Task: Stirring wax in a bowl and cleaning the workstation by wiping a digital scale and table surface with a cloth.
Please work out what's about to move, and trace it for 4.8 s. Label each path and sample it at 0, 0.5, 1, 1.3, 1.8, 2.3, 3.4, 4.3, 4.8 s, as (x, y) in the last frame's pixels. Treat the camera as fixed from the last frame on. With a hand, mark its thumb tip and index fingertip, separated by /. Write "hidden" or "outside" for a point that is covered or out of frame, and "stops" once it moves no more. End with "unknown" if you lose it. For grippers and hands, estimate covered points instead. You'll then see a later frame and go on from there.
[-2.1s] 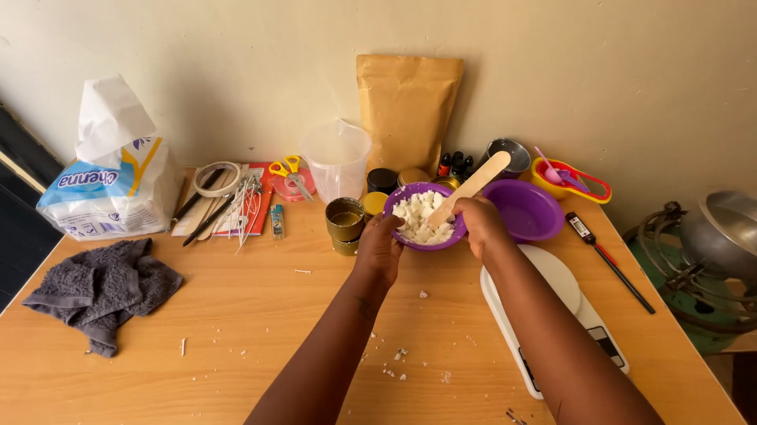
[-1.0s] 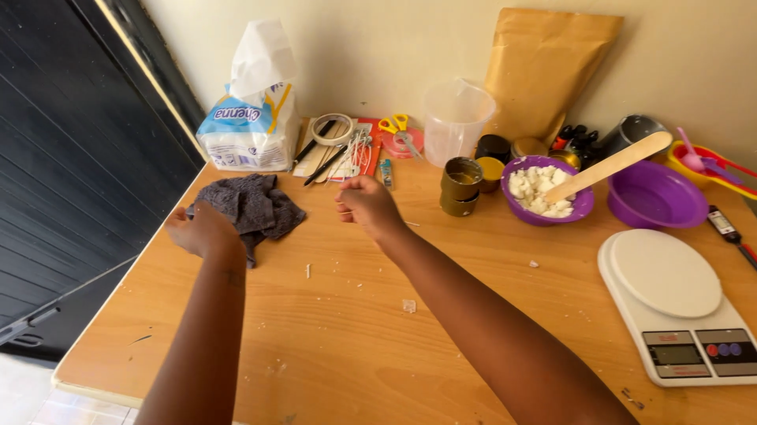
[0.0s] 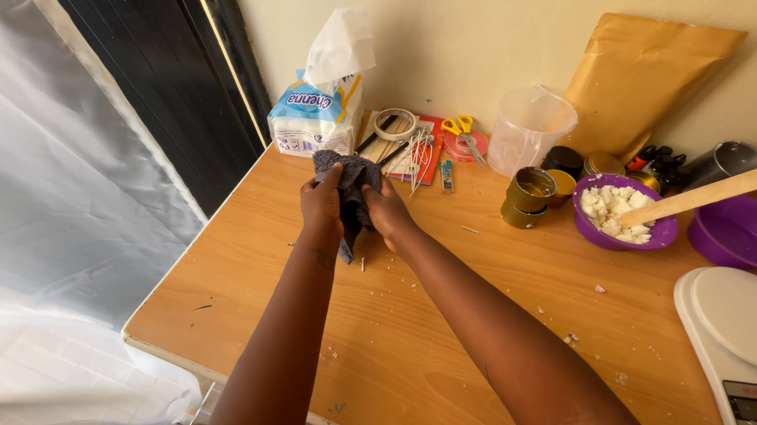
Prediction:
dark grey cloth: (351, 192) (445, 213) (601, 224) (673, 254) (678, 291) outside outside outside outside
white digital kitchen scale: (724, 336) (724, 336) (724, 336) (724, 336) (724, 336) (724, 336) (724, 336) (733, 352) (739, 345)
left hand: (341, 164)/(325, 179) (423, 172)/(429, 174) (492, 214)/(490, 206) (527, 269)/(528, 210) (654, 215)/(659, 202) outside outside (755, 353)/(675, 325) outside/(746, 320)
right hand: (356, 183)/(362, 171) (479, 194)/(467, 193) (744, 197)/(727, 220) outside outside outside outside outside outside

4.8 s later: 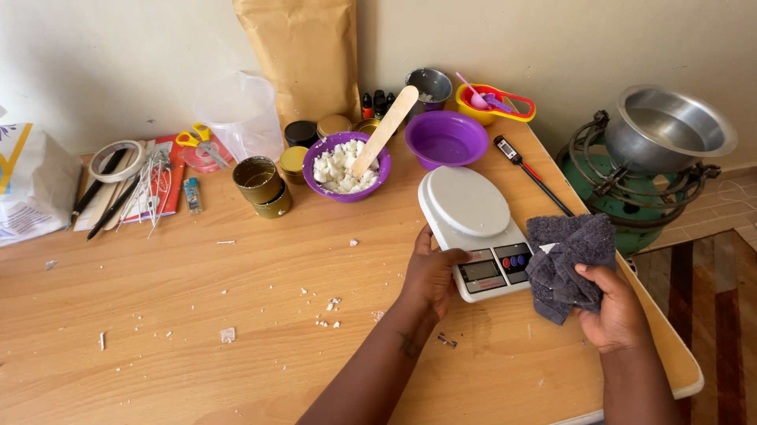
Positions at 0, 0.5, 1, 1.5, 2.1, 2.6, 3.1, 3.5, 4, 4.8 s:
dark grey cloth: (568, 262) (517, 266) (411, 329) (508, 311) (445, 275) (576, 298) (594, 291) (493, 279) (481, 263) (461, 197)
white digital kitchen scale: (474, 231) (456, 256) (408, 292) (367, 318) (327, 305) (302, 265) (266, 250) (243, 245) (243, 246) (254, 244)
left hand: (471, 258)/(443, 218) (433, 296)/(424, 234) (407, 356)/(400, 290) (360, 361)/(358, 271) (321, 361)/(316, 270) (269, 322)/(282, 253) (242, 306)/(239, 244) (230, 303)/(221, 240) (236, 299)/(213, 243) (236, 305)/(220, 246)
right hand: (582, 266)/(580, 247) (523, 284)/(522, 221) (421, 352)/(400, 304) (513, 342)/(508, 270) (463, 310)/(442, 250) (580, 303)/(595, 258) (588, 300)/(614, 261) (491, 293)/(501, 261) (481, 249)/(490, 229) (460, 208)/(463, 182)

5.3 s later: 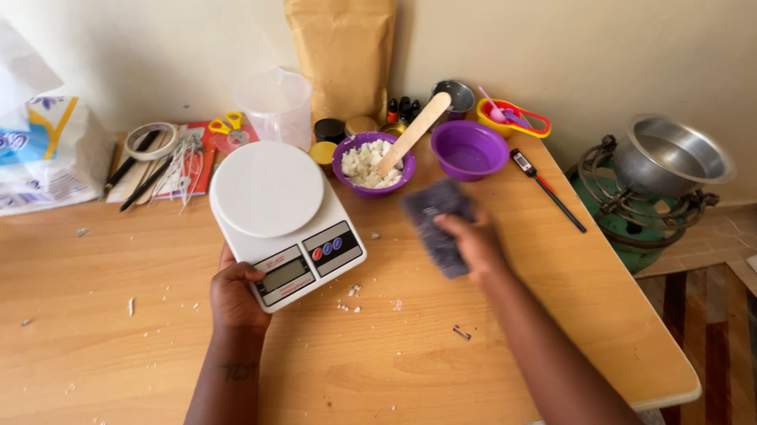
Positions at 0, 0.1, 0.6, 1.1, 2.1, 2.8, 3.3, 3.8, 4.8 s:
dark grey cloth: (439, 222) (491, 213) (514, 200) (398, 230) (560, 331) (443, 306) (494, 235) (364, 282) (351, 302)
left hand: (258, 275)/(242, 223) (262, 273)/(248, 223) (261, 277)/(244, 226) (258, 276)/(244, 225) (258, 278)/(253, 230) (254, 278)/(251, 234) (250, 280)/(244, 227) (254, 278)/(250, 220) (257, 275)/(258, 228)
right hand: (436, 214)/(442, 200) (487, 190)/(497, 178) (504, 212)/(516, 192) (403, 247)/(401, 219) (550, 348)/(570, 319) (451, 304)/(452, 270) (490, 247)/(501, 225) (341, 259)/(343, 223) (351, 325)/(363, 277)

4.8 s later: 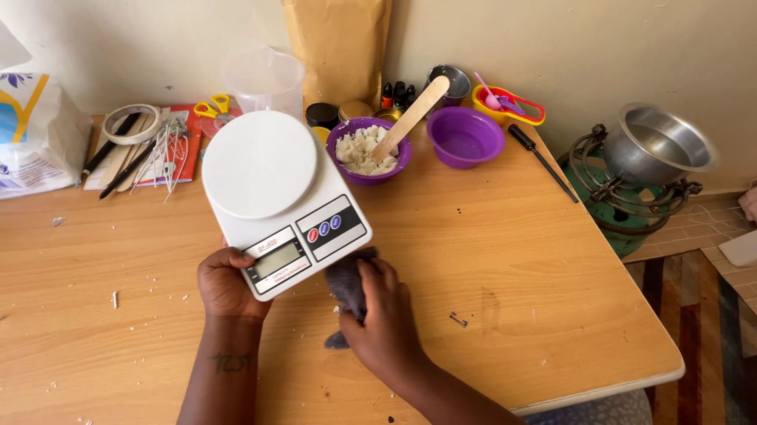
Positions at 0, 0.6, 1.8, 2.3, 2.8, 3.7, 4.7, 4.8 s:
dark grey cloth: (347, 289) (542, 308) hidden hidden (369, 323) (368, 279) (405, 279) (413, 282)
white digital kitchen scale: (284, 203) (279, 206) (504, 233) (531, 274) (533, 281) stops
left hand: (249, 262)/(249, 214) (246, 264)/(247, 214) (464, 266)/(467, 216) (520, 296)/(487, 266) (514, 279)/(512, 251) outside (376, 270)/(396, 212) (389, 266)/(404, 238)
right hand: (347, 312)/(359, 263) (570, 299)/(557, 299) unknown

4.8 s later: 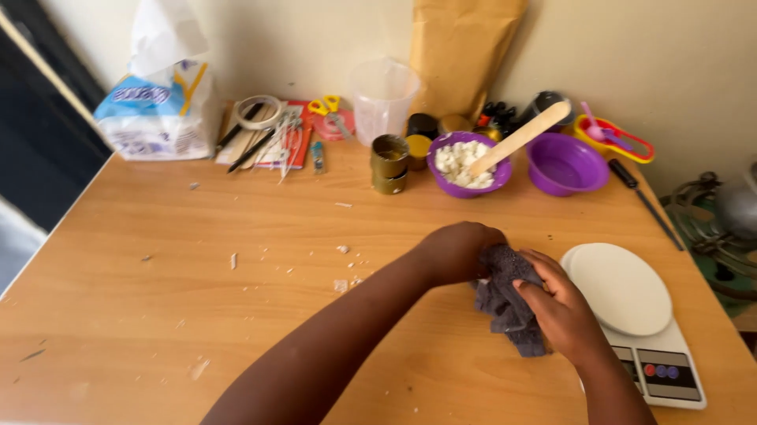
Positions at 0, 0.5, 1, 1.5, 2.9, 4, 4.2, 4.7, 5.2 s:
dark grey cloth: (509, 297) (498, 282) (499, 290) (489, 306) (620, 270) (504, 348) (514, 344) (508, 320) (499, 305)
left hand: (484, 278)/(503, 253) (474, 301)/(476, 253) (435, 270)/(426, 240) (466, 216)/(468, 221) (448, 165)/(459, 161) (414, 289)/(438, 290) (469, 249)/(479, 248) (550, 311)/(525, 260) (533, 286)/(526, 241)
right hand: (520, 281)/(514, 253) (534, 276)/(513, 238) (541, 251)/(530, 225) (522, 268)/(516, 234) outside outside (545, 419)/(549, 403) (504, 394)/(525, 340) (478, 356)/(502, 312)

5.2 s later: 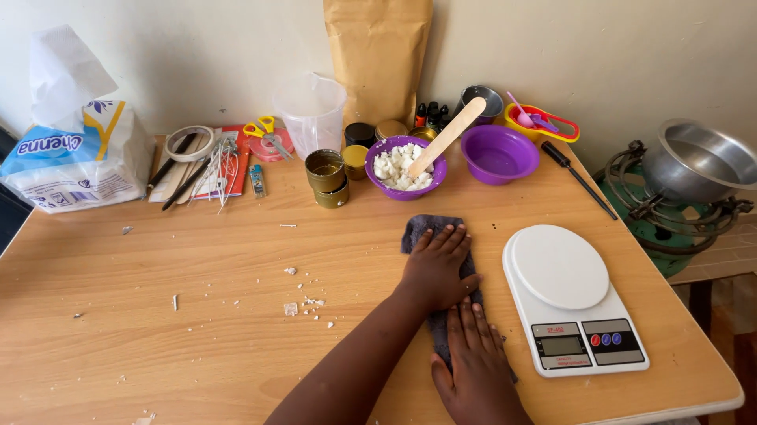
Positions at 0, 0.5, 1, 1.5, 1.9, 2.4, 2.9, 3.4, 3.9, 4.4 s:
dark grey cloth: (450, 302) (418, 289) (392, 295) (395, 329) (354, 324) (315, 299) (460, 307) (442, 319) (432, 311) (380, 302)
left hand: (479, 278)/(468, 234) (441, 261)/(427, 223) (412, 263)/(391, 226) (432, 297)/(408, 256) (378, 286)/(376, 246) (326, 245)/(342, 227) (401, 261)/(413, 239) (488, 291)/(437, 251) (446, 263)/(430, 231) (385, 253)/(369, 223)
right hand: (434, 357)/(452, 308) (408, 344)/(417, 294) (416, 358)/(399, 308) outside/(379, 359) (309, 418)/(328, 351) (341, 366)/(307, 337) (509, 339)/(485, 294) (476, 408)/(460, 352) (414, 379)/(427, 329) (390, 373)/(370, 323)

